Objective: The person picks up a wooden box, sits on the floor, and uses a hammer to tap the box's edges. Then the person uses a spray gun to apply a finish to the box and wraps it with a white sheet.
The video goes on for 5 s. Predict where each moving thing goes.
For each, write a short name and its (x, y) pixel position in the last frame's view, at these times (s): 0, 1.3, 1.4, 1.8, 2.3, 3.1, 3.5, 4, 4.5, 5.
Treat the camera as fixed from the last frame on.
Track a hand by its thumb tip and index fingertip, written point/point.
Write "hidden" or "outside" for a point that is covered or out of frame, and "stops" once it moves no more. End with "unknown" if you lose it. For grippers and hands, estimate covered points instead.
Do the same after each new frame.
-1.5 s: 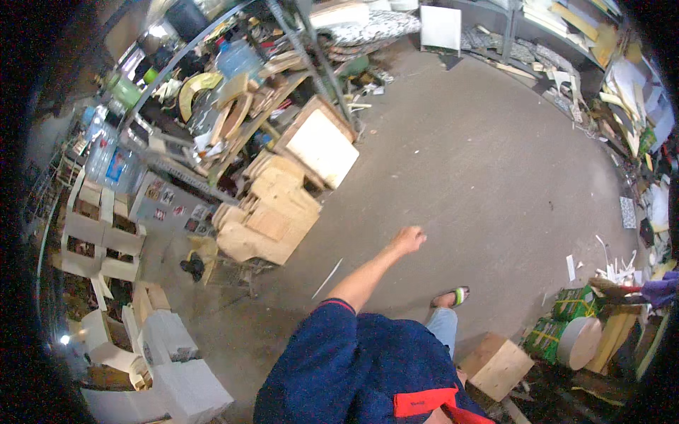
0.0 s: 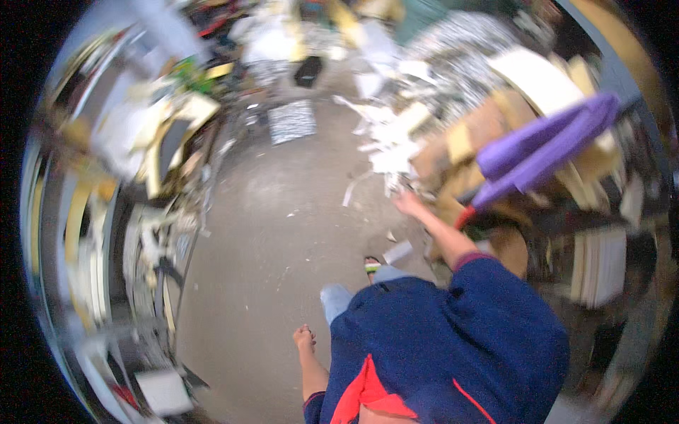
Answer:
plywood box: (506, 318) (506, 318) (506, 318) (506, 318) (506, 318) (506, 318) (506, 318) (500, 315) (510, 329) (511, 360)
left hand: (307, 325)/(308, 327) (340, 192)/(336, 192) (346, 195)/(342, 194) (379, 202)/(373, 200) (430, 250)/(425, 246) (477, 292)/(470, 289) (509, 293)/(499, 295) (485, 278)/(473, 284) (499, 292)/(492, 296) (523, 319)/(516, 322)
right hand: (390, 200)/(397, 200) (438, 294)/(432, 301) (443, 305)/(438, 310) (403, 344)/(397, 347) (395, 378)/(389, 378) (446, 391)/(441, 392) (499, 363)/(497, 363) (509, 337)/(506, 336) (513, 352)/(509, 353) (492, 397)/(483, 394)

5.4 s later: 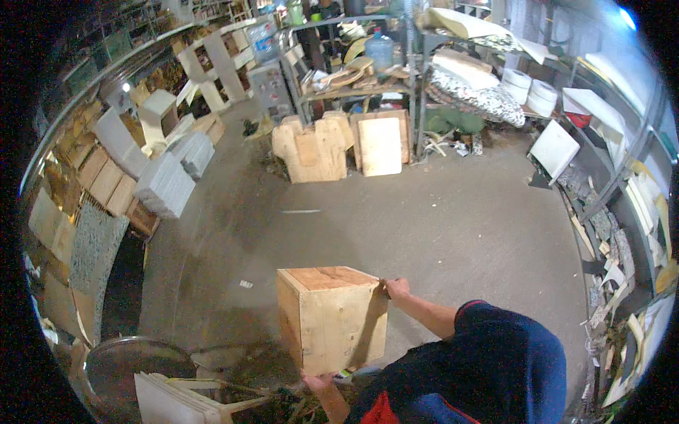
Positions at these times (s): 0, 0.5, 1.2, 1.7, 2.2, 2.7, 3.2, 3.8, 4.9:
plywood box: (332, 319) (454, 311) (527, 366) (577, 383) (578, 420) hidden hidden outside outside
left hand: (301, 365)/(307, 352) (396, 346)/(408, 335) (494, 380)/(493, 375) (565, 383)/(559, 382) outside unknown
right hand: (381, 282)/(387, 286) (506, 288)/(504, 296) (562, 359)/(556, 362) (600, 382)/(593, 386) unknown

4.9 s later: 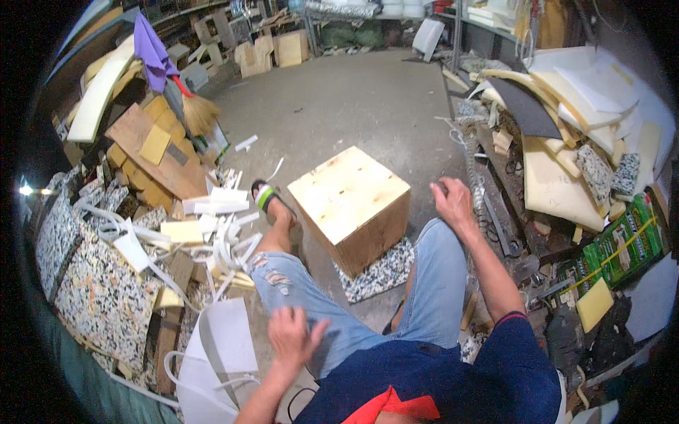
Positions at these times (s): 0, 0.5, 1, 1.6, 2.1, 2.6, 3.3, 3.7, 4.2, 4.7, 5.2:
claw hammer: (451, 345) (451, 345) (451, 345) (451, 345) (451, 345) (451, 345) (451, 345) (451, 345) (446, 333) (461, 319) (456, 202)
left hand: (326, 322)/(303, 321) (325, 367)/(314, 365) (252, 369)/(241, 367) (261, 295)/(260, 293) (279, 212)/(278, 199) (273, 257)/(271, 247) (280, 252)/(280, 243) (276, 257)/(276, 249) (266, 254)/(265, 250) (298, 223)/(299, 208) (398, 214)/(388, 185)
right hand: (433, 188)/(442, 183) (438, 206)/(446, 196) (446, 197)/(449, 184) (468, 232)/(484, 225) (432, 355)/(461, 344) (428, 345)/(451, 339) (483, 316)/(487, 325) (469, 324)/(475, 328) (447, 346)/(455, 342) (457, 323)/(463, 321) (450, 221)/(457, 208)

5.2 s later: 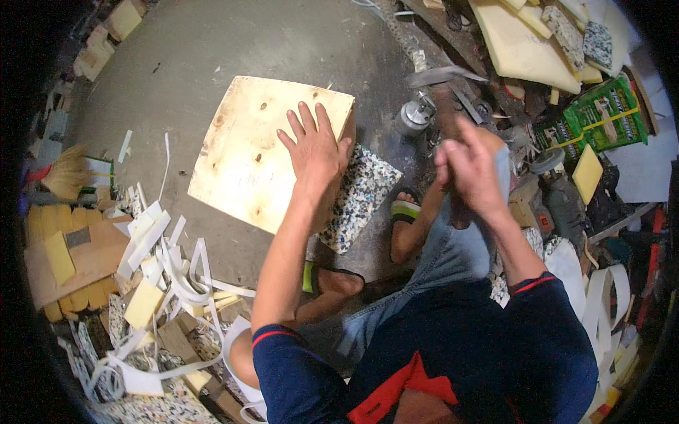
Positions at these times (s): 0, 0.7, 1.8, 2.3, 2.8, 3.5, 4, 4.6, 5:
claw hammer: (447, 111) (410, 86) (298, 35) (240, 52) (188, 80) (129, 205) (170, 191) (264, 41) (342, 150)
left hand: (350, 140)/(315, 106) (339, 141)/(315, 111) (351, 139)/(303, 108) (356, 142)/(312, 111) (356, 138)/(308, 108) (360, 134)/(312, 106) (358, 132)/(312, 105) (270, 116)/(249, 112) (220, 134)/(212, 155)
right hand: (447, 143)/(445, 117) (403, 111)/(406, 81) (325, 51)/(303, 29) (254, 43)/(240, 48) (212, 63)/(193, 73) (142, 174)/(147, 193) (161, 158)/(164, 175) (297, 65)/(316, 58) (341, 171)/(338, 169)

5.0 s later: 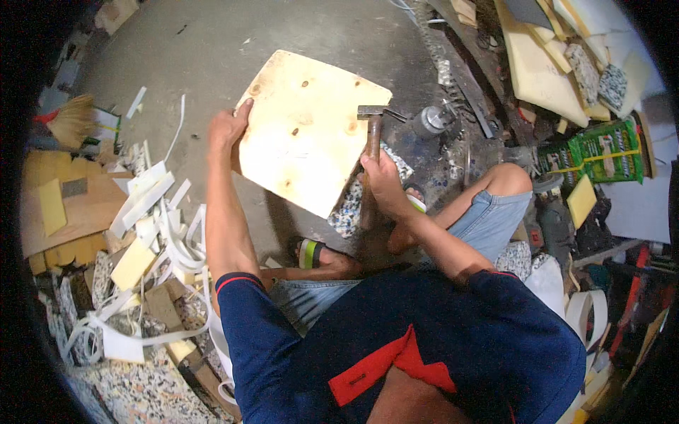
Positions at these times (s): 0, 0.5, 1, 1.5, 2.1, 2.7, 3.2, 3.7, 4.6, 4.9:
plywood box: (308, 131) (233, 155) (223, 146) (223, 148) (222, 145) (222, 143) (229, 148) (223, 147) (276, 135) (319, 128)
claw hammer: (373, 138) (242, 60) (322, 82) (318, 39) (299, 48) (504, 86) (451, 242) hidden hidden hidden
left hand: (251, 102)/(236, 122) (191, 200)/(198, 212) (216, 184)/(216, 191) (219, 188)/(215, 193) (221, 183)/(217, 193) (221, 198)/(226, 194) (200, 222)/(215, 217) (176, 206)/(182, 216) (317, 172)/(264, 172) (322, 177)/(274, 171)
right hand: (368, 157)/(363, 155) (247, 80)/(250, 84) (319, 92)/(318, 75) (301, 62)/(299, 39) (296, 59)/(288, 38) (510, 112)/(514, 105) (446, 250)/(451, 250) (510, 125)/(507, 122) (343, 65)/(355, 54) (385, 90)/(377, 87)

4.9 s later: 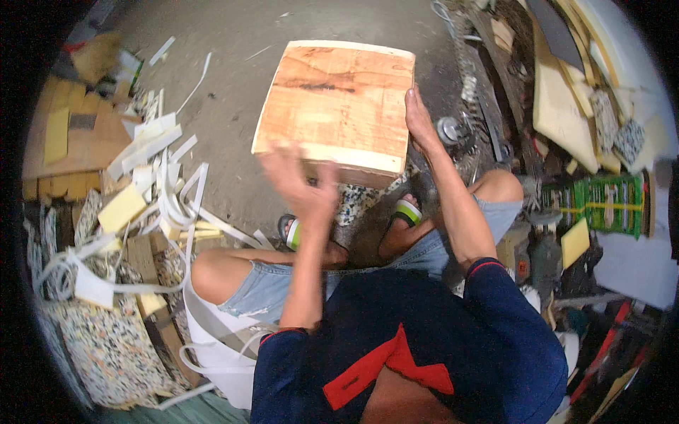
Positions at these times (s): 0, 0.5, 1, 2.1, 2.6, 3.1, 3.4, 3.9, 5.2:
plywood box: (337, 111) (352, 113) (328, 115) (348, 105) (348, 105) (348, 105) (352, 110) (352, 94) (350, 75)
wooden sanding paddle with reddish sandpaper: (496, 227) (496, 227) (496, 227) (435, 155) (416, 109) (427, 29) (466, 97) (450, 132) (409, 63)
left hand: (331, 157)/(285, 140) (280, 112)/(270, 127) (270, 111)/(259, 124) (356, 125)/(333, 107) (359, 127)/(337, 106) (362, 124)/(338, 105) (374, 144)/(357, 119) (376, 115)/(364, 88) (357, 10)/(347, 2)
right hand: (411, 89)/(403, 85) (406, 108)/(396, 106) (512, 189)/(511, 184) (460, 178)/(458, 147) (433, 128)/(425, 99) (433, 44)/(437, 31) (472, 119)/(476, 101) (451, 157)/(455, 139) (411, 94)/(425, 73)

